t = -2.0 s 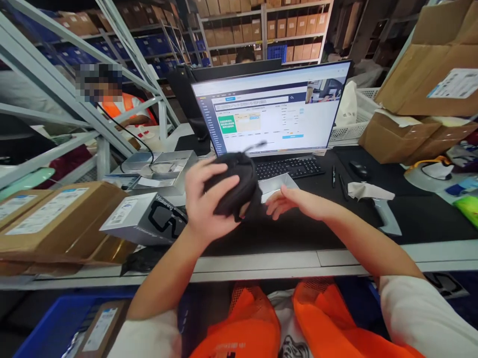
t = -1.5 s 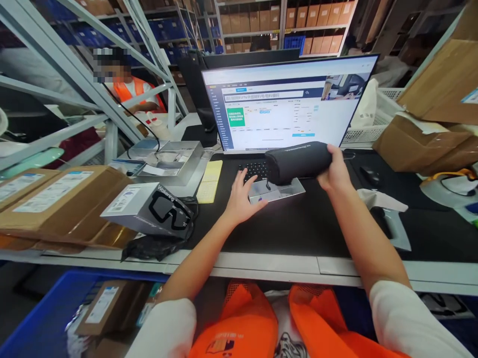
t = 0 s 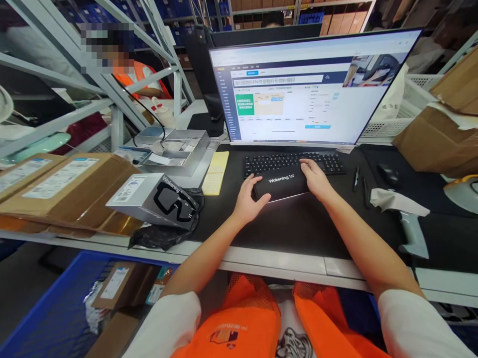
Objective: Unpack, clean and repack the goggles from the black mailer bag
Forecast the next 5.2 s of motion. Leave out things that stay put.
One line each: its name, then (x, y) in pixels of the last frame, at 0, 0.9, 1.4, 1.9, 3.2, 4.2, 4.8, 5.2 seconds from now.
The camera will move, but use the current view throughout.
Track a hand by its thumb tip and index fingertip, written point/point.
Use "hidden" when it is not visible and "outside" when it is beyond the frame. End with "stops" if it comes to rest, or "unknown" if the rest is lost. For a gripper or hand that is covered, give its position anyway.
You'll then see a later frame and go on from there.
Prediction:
black zippered goggle case: (280, 183) (283, 191) (273, 196) (272, 185) (278, 203) hidden hidden hidden
silver inner box tray: (284, 199) (284, 206) (270, 208) (257, 192) (280, 211) hidden hidden hidden
silver box with goggles picture: (153, 201) (153, 201) (153, 201) hidden (228, 178) (301, 193) (278, 183) (280, 185)
left hand: (268, 195)/(260, 179) (260, 190)/(259, 175) (161, 207)/(119, 197) unknown
right hand: (301, 164)/(299, 161) (294, 183)/(291, 184) (273, 209)/(271, 187) (269, 206)/(270, 178) (276, 218)/(273, 199) (325, 208)/(308, 203) (407, 202)/(416, 199) (399, 191)/(404, 192)

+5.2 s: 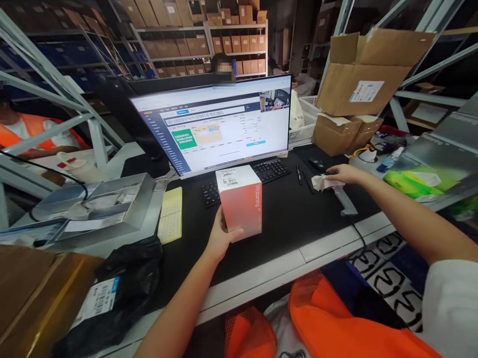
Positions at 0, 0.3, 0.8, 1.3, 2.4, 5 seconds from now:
silver box with goggles picture: (240, 202) (247, 203) (250, 202) (251, 201) (257, 209) (244, 216)
white cleaning cloth: (326, 182) (323, 173) (340, 169) stops
gray barcode scanner: (344, 199) (344, 199) (344, 199) (358, 195) (309, 210) (297, 224)
left hand: (243, 229)/(228, 205) (247, 230)/(230, 206) (247, 231)/(223, 204) (246, 231)/(225, 207) (252, 245)/(236, 209) (174, 207)/(166, 206)
right hand: (326, 174)/(329, 174) (335, 159)/(336, 162) (337, 187)/(348, 193) (350, 193)/(342, 188) (306, 198)/(316, 208) (315, 159)/(316, 152)

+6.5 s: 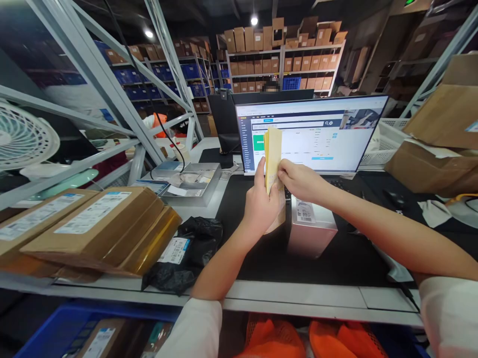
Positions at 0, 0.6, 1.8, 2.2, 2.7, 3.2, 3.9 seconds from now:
yellow sticker sheets: (273, 177) (273, 179) (226, 187) (230, 198) stops
black plastic mailer bag: (184, 253) (184, 253) (184, 253) (184, 253) (209, 234) (196, 272) outside
left hand: (277, 183)/(262, 157) (272, 183)/(252, 155) (225, 184)/(211, 172) (231, 194)/(227, 188) (225, 218)/(212, 205) (188, 269)/(190, 267) outside/(422, 323)
right hand: (281, 171)/(281, 176) (283, 175)/(283, 178) (331, 222)/(323, 217) (335, 233)/(324, 214) (330, 232)/(328, 218) (354, 276)/(349, 244) outside/(428, 340)

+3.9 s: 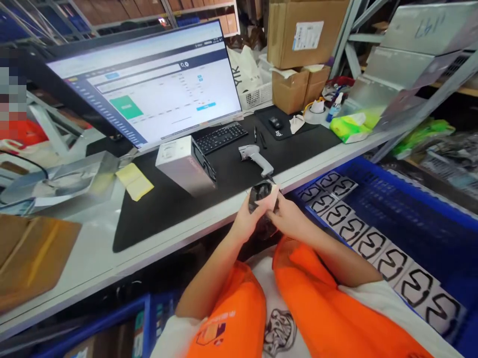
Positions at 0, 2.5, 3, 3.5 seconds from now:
silver box with goggles picture: (186, 165) (186, 165) (192, 166) (288, 170)
left hand: (263, 202)/(260, 190) (197, 223)/(159, 223) (210, 172)/(165, 176) (283, 177)/(287, 172)

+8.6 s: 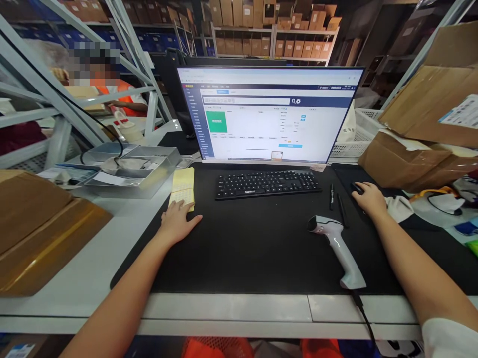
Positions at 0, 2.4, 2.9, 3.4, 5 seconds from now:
brown cardboard parcel with shipping label: (26, 209) hidden hidden (124, 223) (194, 270)

